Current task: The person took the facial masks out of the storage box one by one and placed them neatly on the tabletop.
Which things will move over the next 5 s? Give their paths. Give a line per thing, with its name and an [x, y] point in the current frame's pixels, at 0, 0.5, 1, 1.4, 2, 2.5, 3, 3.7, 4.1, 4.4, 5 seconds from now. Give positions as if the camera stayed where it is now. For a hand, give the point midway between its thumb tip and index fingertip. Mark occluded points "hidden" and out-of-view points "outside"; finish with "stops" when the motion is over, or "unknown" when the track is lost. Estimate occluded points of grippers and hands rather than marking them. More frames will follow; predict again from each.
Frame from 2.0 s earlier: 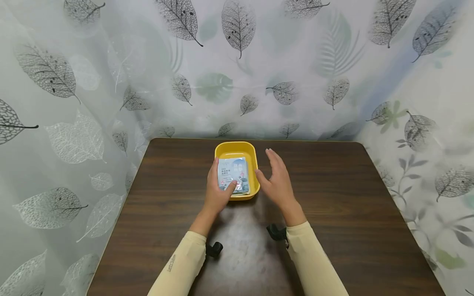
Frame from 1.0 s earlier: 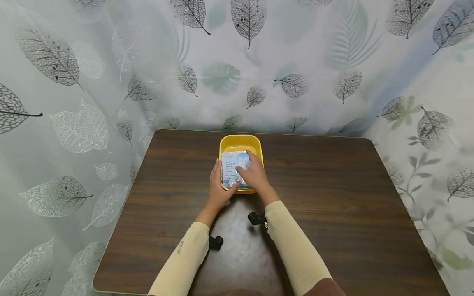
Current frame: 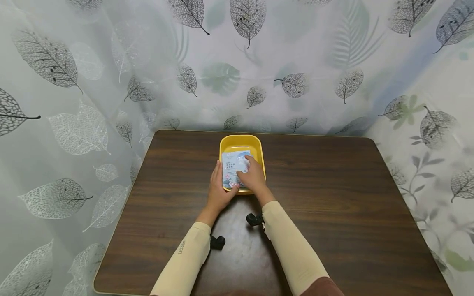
blue floral facial mask packet: [236, 169] [235, 169] [234, 168] [234, 165] [244, 152] [273, 142] [291, 154] [285, 167] stops
right hand: [244, 164] [245, 161] [240, 164] [241, 164] [254, 150] [284, 140] [303, 152] [296, 167] stops

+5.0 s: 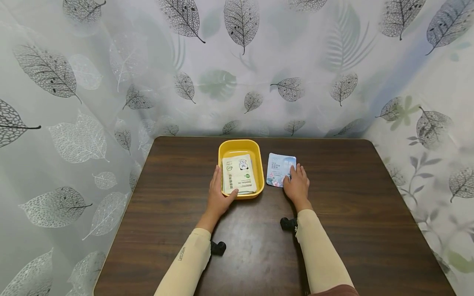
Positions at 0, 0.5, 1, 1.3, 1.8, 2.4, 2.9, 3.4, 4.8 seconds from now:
right hand: [291, 171] [296, 168] [312, 153] [306, 141] [276, 134] [249, 155] [244, 163] stops

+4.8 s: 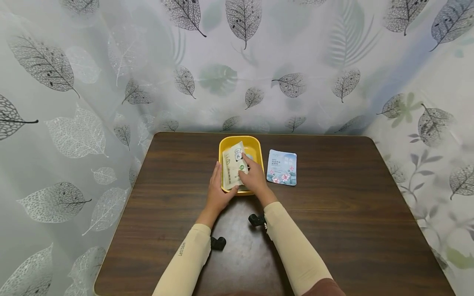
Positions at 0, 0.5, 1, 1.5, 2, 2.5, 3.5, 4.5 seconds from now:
cream facial mask packet with panda print: [235, 165] [240, 155] [249, 141] [283, 134] [315, 145] [316, 167] [315, 171] [315, 171]
right hand: [242, 161] [247, 152] [257, 139] [291, 132] [326, 143] [328, 164] [326, 173] [327, 173]

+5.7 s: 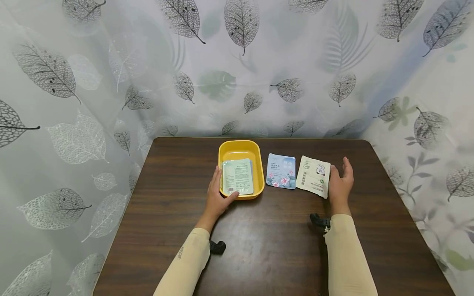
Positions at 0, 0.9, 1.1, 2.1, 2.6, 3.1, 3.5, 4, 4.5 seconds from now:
right hand: [343, 161] [291, 131] [270, 136] [243, 163] [243, 162] [240, 166] [238, 168] [241, 164] [244, 162]

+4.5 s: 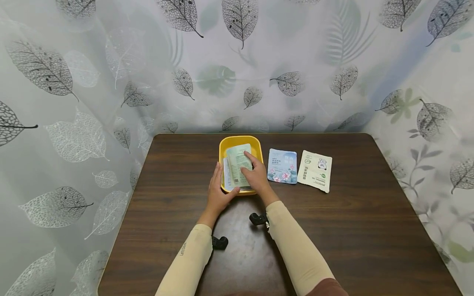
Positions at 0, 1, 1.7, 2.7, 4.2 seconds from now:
mint green facial mask packet: [238, 166] [258, 144] [315, 138] [352, 179] [348, 182]
right hand: [244, 159] [264, 138] [326, 133] [368, 176] [365, 183]

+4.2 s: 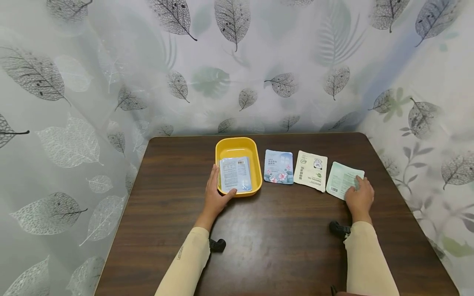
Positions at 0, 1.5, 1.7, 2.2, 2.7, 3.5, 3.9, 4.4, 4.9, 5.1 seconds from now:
pale blue facial mask packet with printed text: [236, 174] [236, 174] [236, 174] [236, 174] [234, 174] [233, 172] [232, 171] [234, 166] [256, 145] [265, 147]
right hand: [360, 182] [290, 128] [266, 132] [243, 151] [242, 162] [238, 162] [235, 164] [240, 157] [258, 143] [274, 139]

